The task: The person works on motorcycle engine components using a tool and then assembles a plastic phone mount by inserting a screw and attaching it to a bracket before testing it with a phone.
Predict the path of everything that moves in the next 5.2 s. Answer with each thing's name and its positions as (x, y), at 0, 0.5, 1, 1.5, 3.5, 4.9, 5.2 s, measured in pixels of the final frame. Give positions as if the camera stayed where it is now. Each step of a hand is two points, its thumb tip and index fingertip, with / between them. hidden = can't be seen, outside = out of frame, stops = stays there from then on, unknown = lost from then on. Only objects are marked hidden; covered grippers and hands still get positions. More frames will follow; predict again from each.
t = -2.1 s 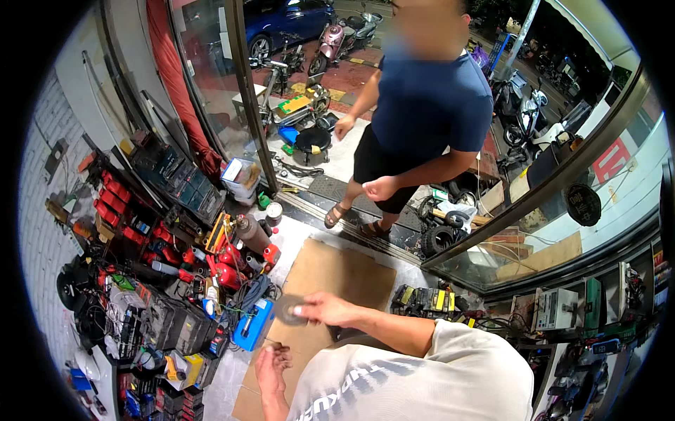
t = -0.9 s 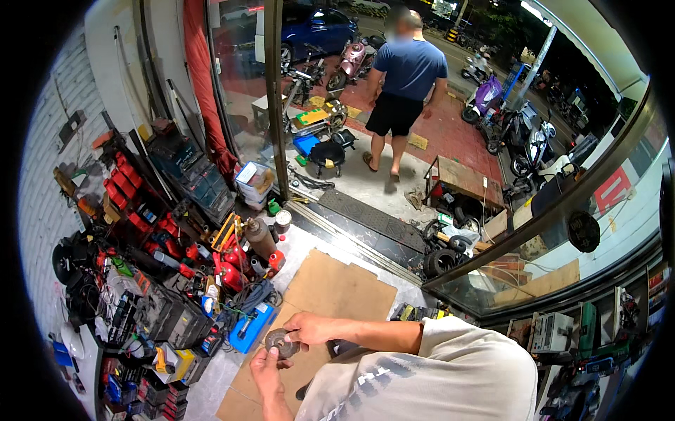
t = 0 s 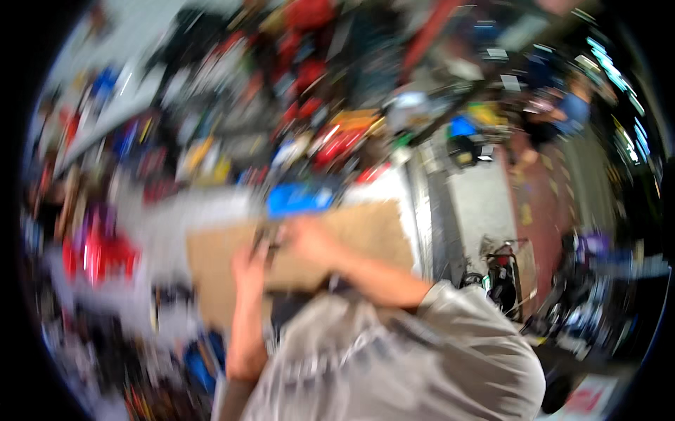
round metal clutch disc: (268, 240) (173, 279) (160, 312) (164, 332) hidden hidden hidden
left hand: (264, 247)/(268, 247) (168, 295)/(169, 296) (163, 317)/(167, 313) (168, 338)/(172, 338) (223, 348)/(221, 349) (175, 307)/(185, 309) (168, 298)/(176, 299)
right hand: (285, 243)/(285, 239) (181, 270)/(185, 271) (157, 305)/(161, 306) (159, 324)/(163, 327) (289, 161)/(296, 165) (259, 209)/(264, 214) (243, 204)/(247, 207)

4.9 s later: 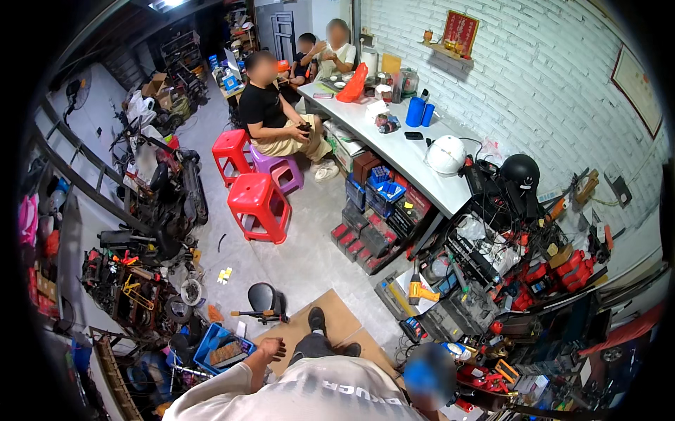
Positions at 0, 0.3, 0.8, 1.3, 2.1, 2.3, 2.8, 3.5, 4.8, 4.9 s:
left hand: (281, 338)/(284, 346) (286, 328)/(290, 335) (321, 311)/(320, 310) (338, 300)/(340, 301) (346, 318)/(343, 315) (347, 317)/(342, 315) (308, 330)/(312, 320) (289, 337)/(291, 342) (253, 255)/(250, 261) (241, 278)/(237, 279)
right hand: (420, 376)/(418, 380) (421, 365)/(418, 368) (407, 392)/(401, 397) (382, 418)/outside (391, 411)/(383, 415) (393, 407)/(387, 409) (387, 420)/outside (423, 393)/(420, 395) (303, 140)/(311, 144) (310, 138)/(322, 135)

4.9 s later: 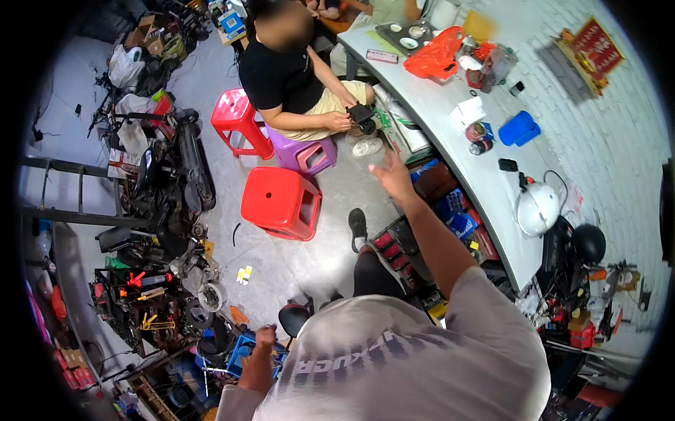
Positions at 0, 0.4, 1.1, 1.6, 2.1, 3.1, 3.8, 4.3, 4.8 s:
black square phone holder: (361, 113) (356, 131) (308, 168) (282, 224) (269, 244) (269, 253) (270, 255) (278, 252) (269, 269)
black mount clamp bracket: (368, 126) (360, 134) (309, 169) (281, 247) (263, 270) (271, 257) (257, 279) (254, 295) (252, 290)
left hand: (278, 329)/(274, 327) (301, 318)/(296, 317) (288, 150)/(308, 151) (257, 225)/(272, 213) (250, 250)/(256, 237) (258, 264)/(258, 239) (265, 268)/(255, 247) (277, 269)/(262, 249) (262, 278)/(260, 256)
right hand: (369, 167)/(385, 153) (354, 139)/(360, 134) (318, 170)/(304, 179) (287, 237)/(283, 243) (277, 260)/(275, 269) (267, 227)/(269, 243) (273, 249)/(281, 261) (271, 257)/(277, 267) (271, 267)/(282, 277)

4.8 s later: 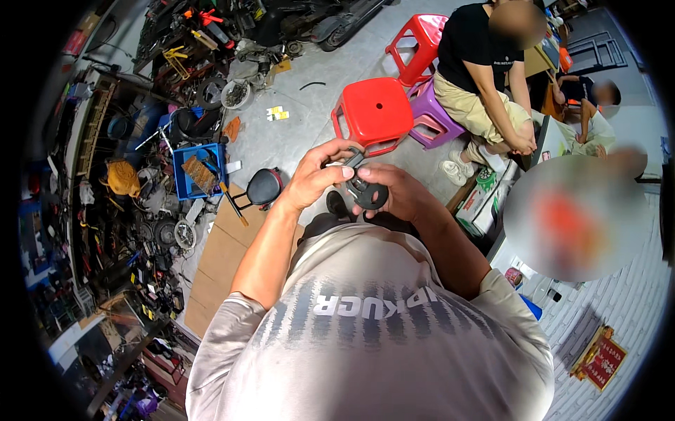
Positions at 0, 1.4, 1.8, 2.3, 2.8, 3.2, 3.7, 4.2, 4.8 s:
black square phone holder: (346, 163) (339, 169) (359, 167) (426, 143) (412, 137) (351, 122) (257, 76) (202, 73) (192, 97)
black mount clamp bracket: (367, 193) (392, 183) (426, 181) (516, 171) (523, 245) (521, 245) hidden hidden hidden
left hand: (349, 171)/(362, 151) (321, 143)/(359, 152) (343, 136)/(378, 152) (418, 109)/(442, 135) (409, 110)/(428, 132) (335, 94)/(362, 108) (259, 59)/(268, 66) (205, 68)/(209, 69) (192, 93)/(192, 93)
right hand: (364, 174)/(352, 186) (386, 169)/(369, 167) (402, 171)/(394, 177) (456, 178)/(465, 170) (504, 253)/(511, 251) (470, 184)/(466, 185) (263, 73)/(268, 74) (209, 64)/(213, 66) (210, 85)/(210, 81)

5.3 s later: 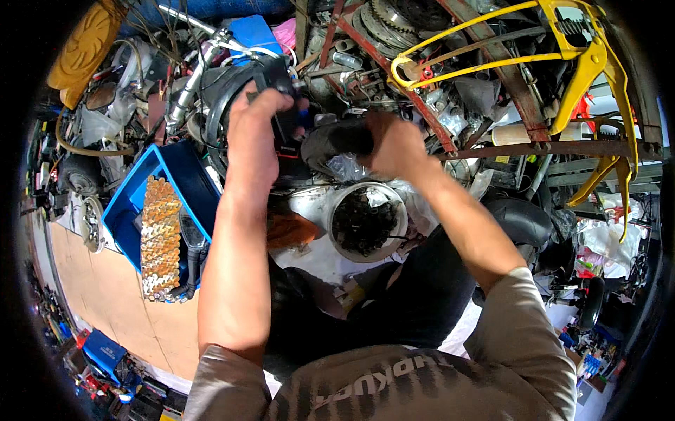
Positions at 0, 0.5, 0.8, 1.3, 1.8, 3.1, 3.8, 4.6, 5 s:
black square phone holder: (278, 97) (301, 88) (287, 92) (265, 101) (267, 101) (243, 96) (185, 95) (217, 107) (247, 95)
small black rubber tire: (340, 147) (338, 175) (337, 175) (352, 172) (359, 164) (332, 177) (280, 177) (375, 89) (383, 81)
clear plastic bag: (346, 166) (344, 165) (344, 167) hidden hidden (336, 167) (256, 240) stops
left hand: (282, 98)/(293, 79) (303, 83)/(316, 76) (288, 84)/(301, 75) (262, 92)/(276, 80) (268, 93)/(279, 81) (231, 78)/(251, 71) (173, 83)/(187, 69) (198, 84)/(215, 78) (222, 72)/(242, 66)
right hand: (367, 156)/(376, 131) (360, 207)/(369, 178) (344, 188)/(367, 176) (301, 198)/(319, 189) (337, 145)/(347, 140) (348, 207)/(367, 178) (322, 189)/(338, 170) (434, 100)/(422, 92) (377, 140)/(377, 136)

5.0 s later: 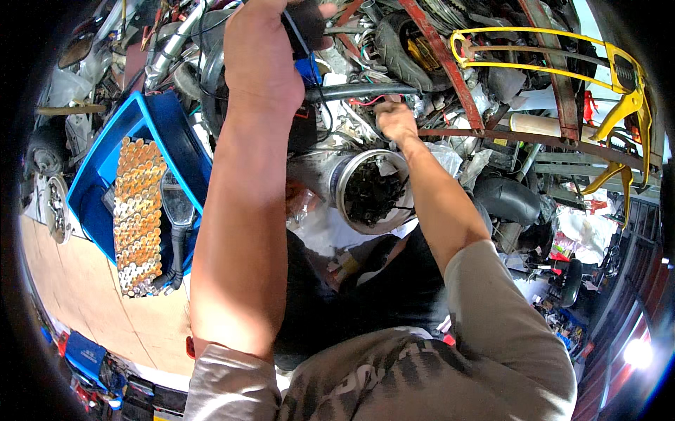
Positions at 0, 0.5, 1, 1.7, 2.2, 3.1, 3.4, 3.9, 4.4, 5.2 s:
black square phone holder: (304, 25) (308, 37) (312, 35) (352, 30) (365, 29) hidden hidden hidden hidden outside
dark metal socket wrench: hidden hidden hidden (410, 122) (402, 98) hidden hidden hidden hidden outside
left hand: outside outside outside (356, 9)/(362, 8) (369, 13)/(375, 12) unknown
right hand: (383, 108)/(381, 105) (384, 115)/(392, 113) (379, 121)/(388, 112) (406, 128)/(412, 134) (399, 109)/(403, 108) unknown

